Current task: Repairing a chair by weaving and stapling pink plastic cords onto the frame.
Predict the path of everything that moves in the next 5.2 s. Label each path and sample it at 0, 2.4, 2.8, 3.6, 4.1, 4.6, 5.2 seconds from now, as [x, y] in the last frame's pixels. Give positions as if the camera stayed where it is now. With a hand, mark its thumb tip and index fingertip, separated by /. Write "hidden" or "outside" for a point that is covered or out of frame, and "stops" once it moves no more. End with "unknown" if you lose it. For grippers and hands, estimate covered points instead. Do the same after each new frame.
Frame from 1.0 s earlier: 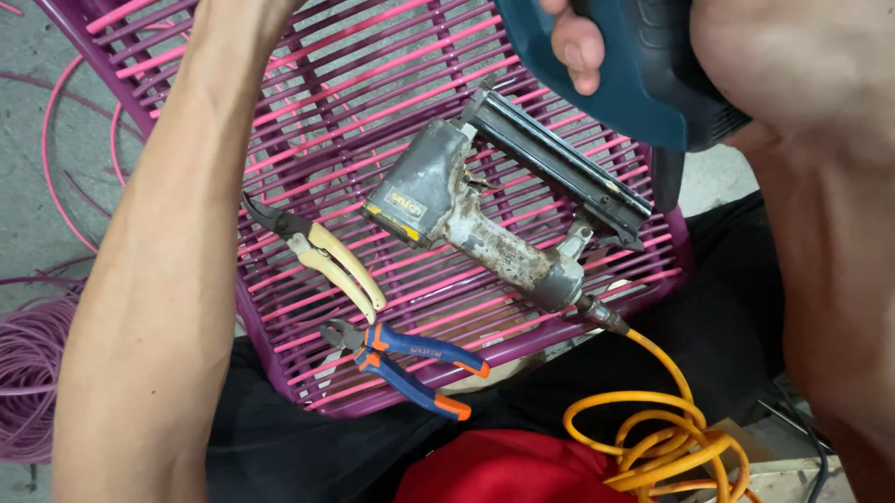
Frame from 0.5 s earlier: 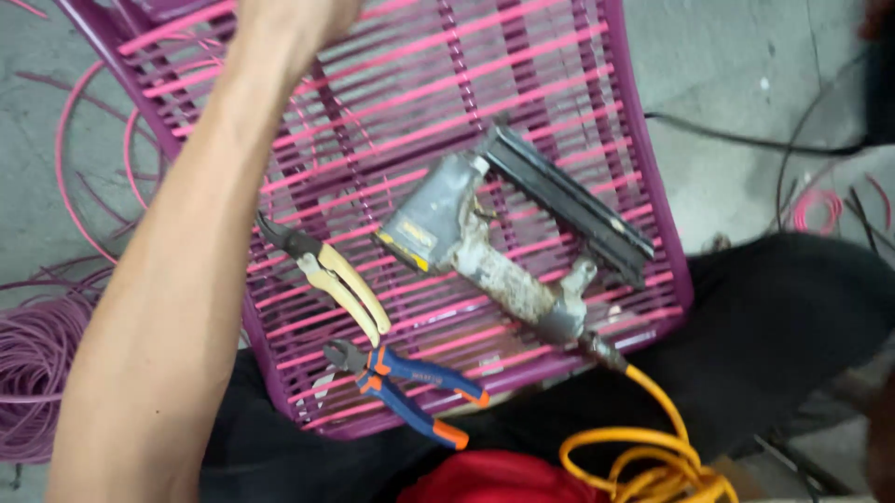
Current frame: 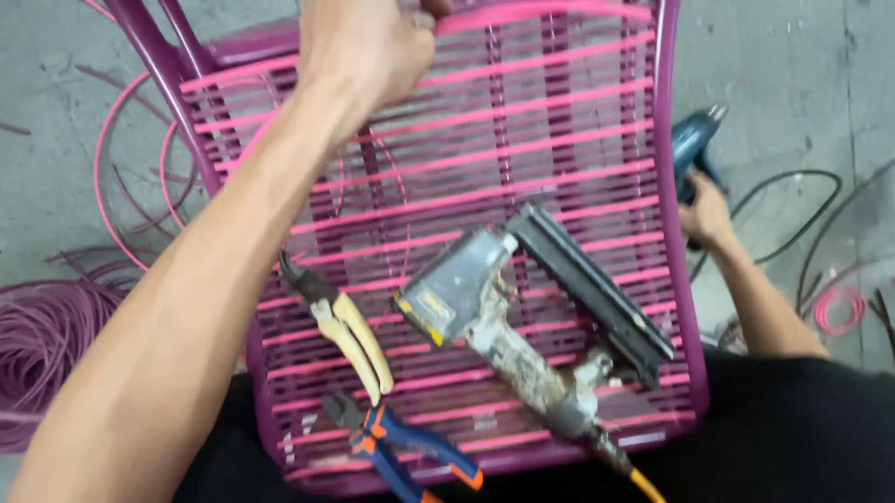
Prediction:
blue and black heat gun: [691, 151] hidden hidden [670, 125] stops
grey pneumatic staple gun: [520, 314] [520, 314] [520, 314] [534, 316] [637, 228] [623, 97] [588, 97]
pink plastic cord: [406, 31] [449, 72] [441, 63] [436, 65] [423, 60] [419, 69] [412, 81]
left hand: [420, 25]/[432, 19] [460, 90]/[496, 45] [456, 88]/[498, 39] [450, 95]/[492, 39] [447, 86]/[488, 33] [444, 92]/[484, 39] [448, 86]/[478, 43]
right hand: [665, 197]/[674, 169] [538, 37]/[536, 36] [572, 12]/[572, 14] [513, 391]/[525, 283] [586, 309]/[623, 221] [590, 109]/[594, 162] [558, 100]/[563, 154]

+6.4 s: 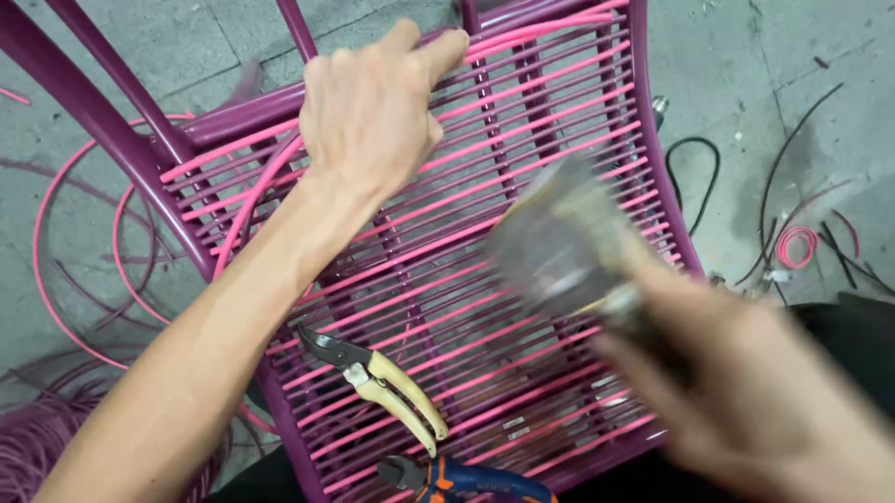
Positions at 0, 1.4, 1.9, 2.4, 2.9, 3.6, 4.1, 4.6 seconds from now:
blue and black heat gun: [657, 115] [657, 115] [657, 115] [657, 115] [657, 115] [822, 112] [553, 180] [512, 204]
grey pneumatic staple gun: [580, 258] [554, 326] stops
pink plastic cord: [385, 84] [311, 111] [313, 115] [318, 113] [291, 128] [271, 113] [303, 97] [295, 108]
left hand: [420, 96]/[456, 47] [269, 140]/[310, 103] [252, 137]/[307, 101] [272, 134]/[316, 101] [248, 140]/[292, 106] [261, 127]/[291, 83] [275, 120]/[293, 84] [280, 115]/[293, 93]
right hand: [600, 343]/[612, 268] [405, 99]/[372, 83] [420, 105]/[353, 83] [642, 54]/[609, 31] [630, 227]/[629, 196] [827, 134]/[809, 145] [637, 223]/[552, 225] [592, 224]/[480, 228]

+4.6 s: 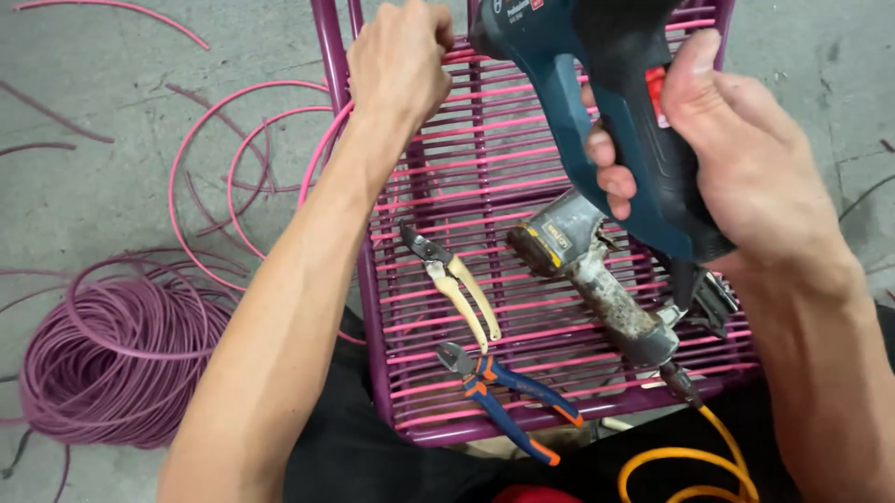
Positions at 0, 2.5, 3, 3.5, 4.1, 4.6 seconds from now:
blue and black heat gun: [615, 98] [626, 126] [658, 129] [692, 106] [783, 111] [716, 158]
pink plastic cord: [441, 59] hidden hidden [440, 29] [424, 27] [413, 23]
right hand: [686, 50]/[600, 96] [670, 39]/[601, 90] [705, 37]/[641, 79] [756, 33]/[709, 74] [788, 161]/[803, 157] [705, 187]/[706, 184]

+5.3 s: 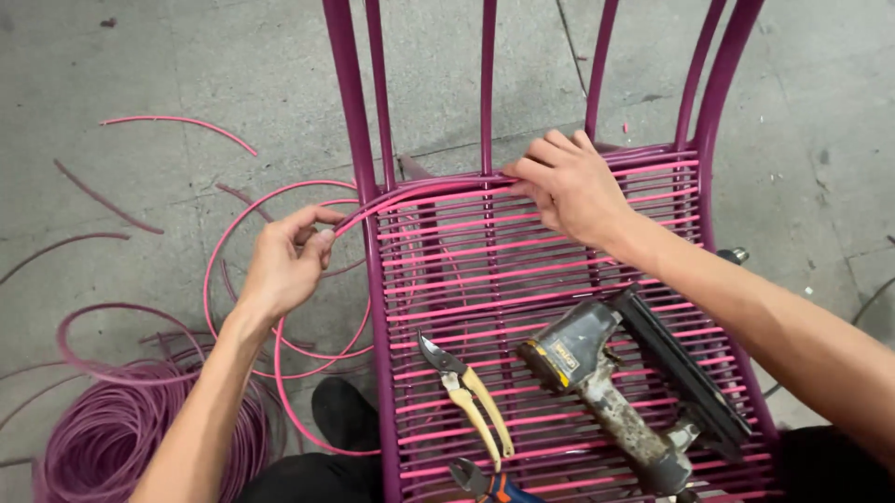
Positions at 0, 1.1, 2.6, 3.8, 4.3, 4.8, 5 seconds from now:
pink plastic cord: [366, 212] [450, 179] [448, 181] [403, 189] [378, 190] [385, 203] [388, 205]
left hand: [329, 235]/[343, 223] [429, 201]/[460, 169] [425, 207]/[460, 171] [381, 210]/[400, 180] [354, 206]/[358, 196] [387, 201]/[378, 183] [400, 200]/[396, 195]
right hand: [526, 193]/[509, 172] [503, 169]/[491, 161] [510, 169]/[494, 162] [515, 205]/[502, 188] [412, 199]/[398, 180] [406, 188]/[405, 188] [403, 189]/[396, 191]

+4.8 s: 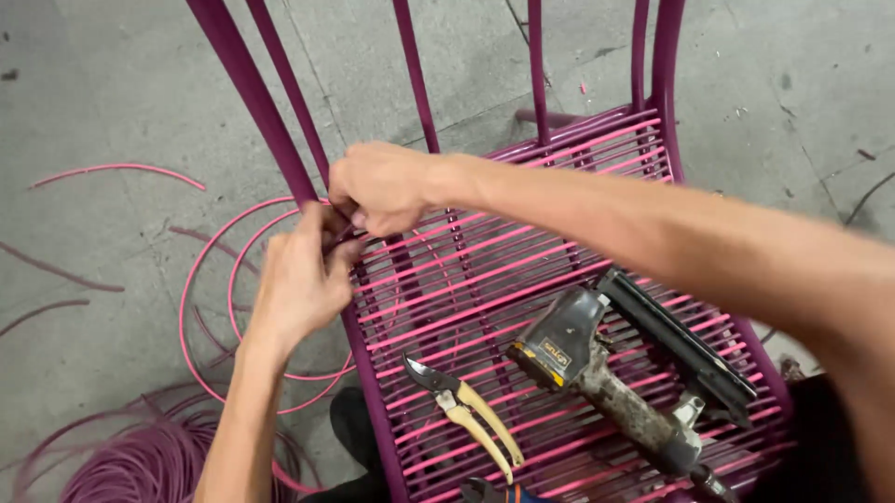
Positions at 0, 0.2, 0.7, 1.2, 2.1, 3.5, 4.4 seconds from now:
pink plastic cord: [350, 240] [353, 241] [372, 223] [416, 200] [418, 198] [417, 203] [406, 216]
left hand: [350, 239]/[337, 222] [365, 235]/[360, 230] [350, 222]/[357, 224] [411, 200]/[421, 186] [397, 230]/[424, 187] [391, 218]/[409, 188] [400, 196]/[399, 201]
right hand: [370, 217]/[369, 217] [366, 219]/[359, 223] [465, 201]/[466, 174] [472, 192]/[461, 175] [479, 176]/[455, 164] [497, 183]/[488, 176] [451, 227]/[433, 204]

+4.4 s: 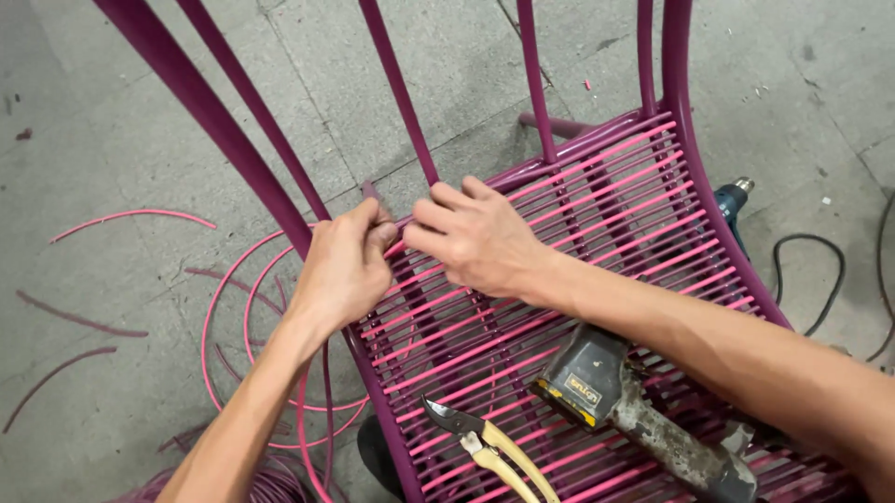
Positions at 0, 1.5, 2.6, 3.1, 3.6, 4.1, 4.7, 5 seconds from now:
grey pneumatic staple gun: [636, 398] [636, 398] [636, 398] [636, 398] [636, 398] [636, 398] [639, 347] [541, 244]
pink plastic cord: [394, 249] [396, 238] [428, 227] [434, 212] [431, 220] [420, 214] [421, 210] [416, 219]
left hand: [386, 228]/[386, 232] [377, 235]/[387, 262] [402, 232]/[422, 215] [409, 246]/[434, 210] [402, 240]/[426, 213] [401, 250]/[420, 209] [401, 251]/[418, 200] [406, 259]/[420, 204]
right hand: [442, 255]/[420, 234] [459, 224]/[446, 209] [488, 223]/[463, 210] [483, 196]/[458, 192] [468, 199]/[458, 192] [468, 190]/[449, 182] [629, 404]/[650, 294] [525, 265]/[529, 259]

